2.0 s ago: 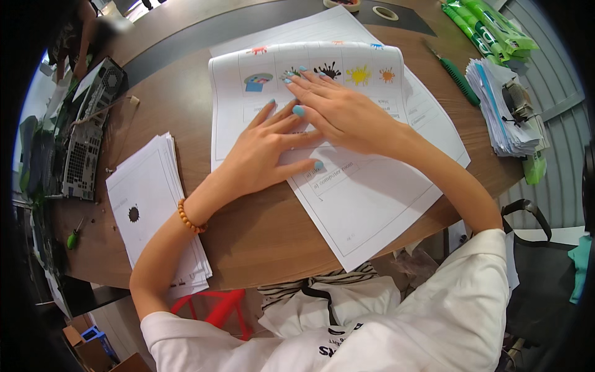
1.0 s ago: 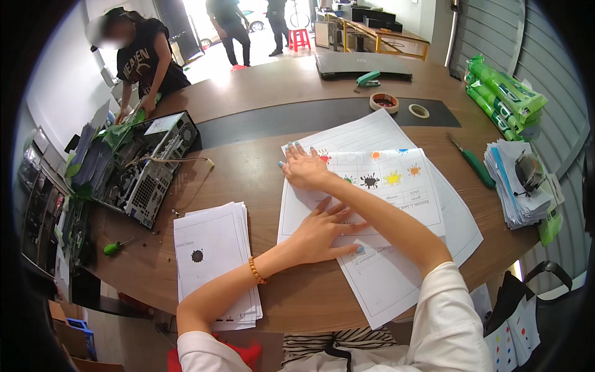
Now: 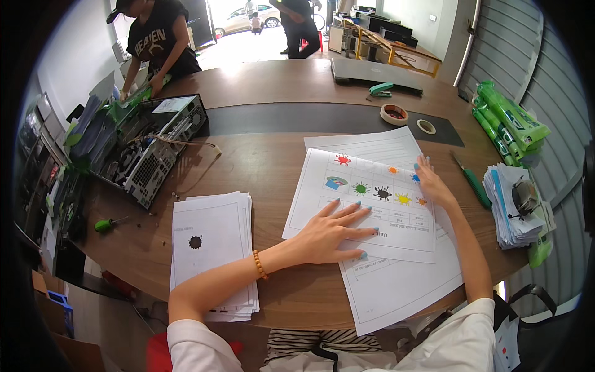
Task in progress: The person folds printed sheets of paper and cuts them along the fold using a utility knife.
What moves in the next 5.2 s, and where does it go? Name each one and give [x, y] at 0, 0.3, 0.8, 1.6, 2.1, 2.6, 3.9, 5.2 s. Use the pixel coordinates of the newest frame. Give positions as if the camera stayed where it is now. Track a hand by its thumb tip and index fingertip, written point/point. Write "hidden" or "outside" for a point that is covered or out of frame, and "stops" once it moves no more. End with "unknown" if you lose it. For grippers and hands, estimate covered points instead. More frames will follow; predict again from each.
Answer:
paint-splat colors worksheet: [364, 205] [363, 203] [378, 208] [358, 193] [368, 206] [371, 213] [353, 195] [350, 203]
right hand: [416, 167]/[418, 158] [405, 163]/[404, 158] [410, 167]/[405, 158] [408, 192]/[411, 194] [413, 198]/[406, 189] [425, 195]/[418, 190] [400, 204]/[400, 186] [397, 212]/[391, 200]

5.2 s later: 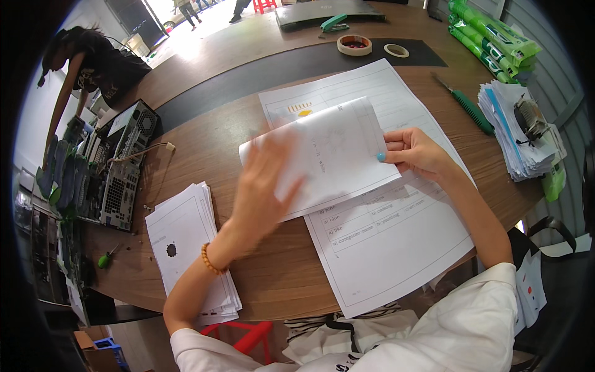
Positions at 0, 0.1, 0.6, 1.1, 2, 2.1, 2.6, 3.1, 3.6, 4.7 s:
paint-splat colors worksheet: [321, 158] [320, 158] [319, 158] [317, 167] [317, 169] [315, 170] [321, 167] [315, 169] stops
left hand: [296, 175]/[296, 133] [322, 202]/[341, 172] [326, 208]/[335, 198] [329, 208]/[333, 199] [331, 210]/[337, 199] [330, 211]/[334, 202] stops
right hand: [380, 157]/[371, 143] [380, 159]/[370, 144] [379, 161]/[370, 150] [392, 143]/[384, 138] [296, 96]/[317, 105] [310, 49]/[324, 62] [317, 102]/[308, 77] [269, 64]/outside [277, 129]/[258, 109] [293, 88]/[322, 102]

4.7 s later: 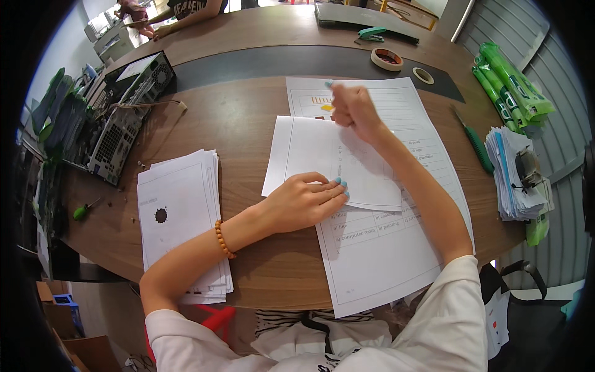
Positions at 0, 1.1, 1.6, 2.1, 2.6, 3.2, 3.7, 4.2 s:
paint-splat colors worksheet: [332, 163] [334, 162] [340, 153] [357, 170] [372, 193] [362, 196] [358, 193] [360, 189]
green utility knife: [476, 143] [476, 143] [476, 143] [476, 143] [476, 143] [464, 126] [478, 138] [445, 264]
large printed question sheet: [383, 216] [383, 216] [383, 216] [383, 216] [413, 191] [392, 174] stops
left hand: [337, 206]/[340, 198] [337, 205]/[340, 196] [343, 198]/[349, 190] [342, 192]/[355, 184] [330, 189]/[353, 188] [319, 216]/[352, 206] [319, 209]/[353, 198] [307, 206]/[345, 187]
right hand: [330, 82]/[353, 103] [362, 78]/[383, 100] [363, 103]/[374, 112] [417, 168]/[419, 168] [428, 281]/[429, 232] [464, 149]/[475, 139] [478, 160]/[487, 142] [451, 285]/[464, 264]

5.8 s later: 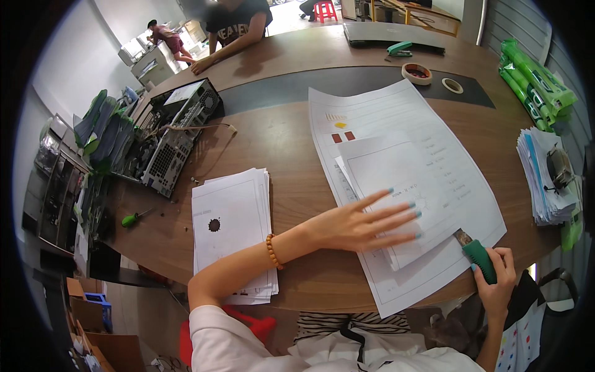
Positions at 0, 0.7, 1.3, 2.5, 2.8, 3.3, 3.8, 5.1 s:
paint-splat colors worksheet: [395, 197] [396, 197] [393, 194] [390, 200] [363, 202] hidden hidden [353, 203]
green utility knife: hidden [475, 250] [473, 246] [478, 247] [459, 251] [456, 248] [453, 236] [451, 223]
left hand: [382, 230]/[409, 222] [378, 244]/[398, 232] [379, 241]/[399, 237] [374, 249]/[392, 239] [381, 259]/[378, 231] unknown

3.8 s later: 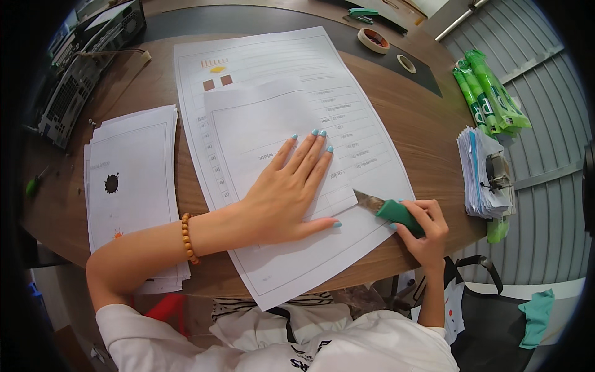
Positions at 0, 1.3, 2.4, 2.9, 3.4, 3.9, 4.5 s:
green utility knife: [390, 210] [388, 197] [371, 167] [352, 134] [330, 72] [334, 68] [341, 72]
right hand: [396, 224]/[405, 204] [398, 212]/[405, 189] [385, 181]/[392, 162] [367, 146]/[373, 128] [343, 87]/[353, 76] [346, 80]/[349, 71] [319, 119]/[315, 120]

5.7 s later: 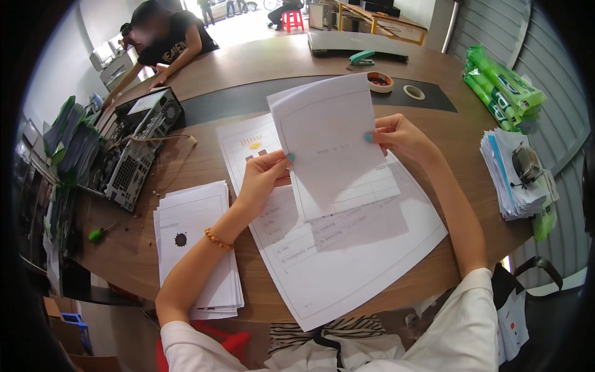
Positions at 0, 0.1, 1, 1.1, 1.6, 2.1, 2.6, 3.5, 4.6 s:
paint-splat colors worksheet: [333, 149] [334, 149] [327, 148] [328, 148] [315, 139] [366, 208] [352, 214] [325, 220] [325, 218]
green utility knife: [346, 130] [346, 130] [346, 130] [346, 130] [346, 130] [346, 130] [346, 130] [401, 144] [424, 253]
left hand: [284, 159]/[291, 154] [284, 159]/[291, 153] [278, 155]/[285, 152] [277, 154]/[284, 151] [265, 147]/[273, 145] [234, 116]/[261, 120] [325, 171]/[317, 165] [345, 249]/[357, 199] [338, 243]/[357, 226]
right hand: [368, 137]/[361, 134] [369, 138]/[360, 134] [366, 132]/[358, 132] [365, 128]/[359, 130] [360, 130]/[354, 130] [394, 171]/[384, 155] [375, 168]/[363, 163] [411, 163]/[413, 148] [429, 273]/[439, 251]

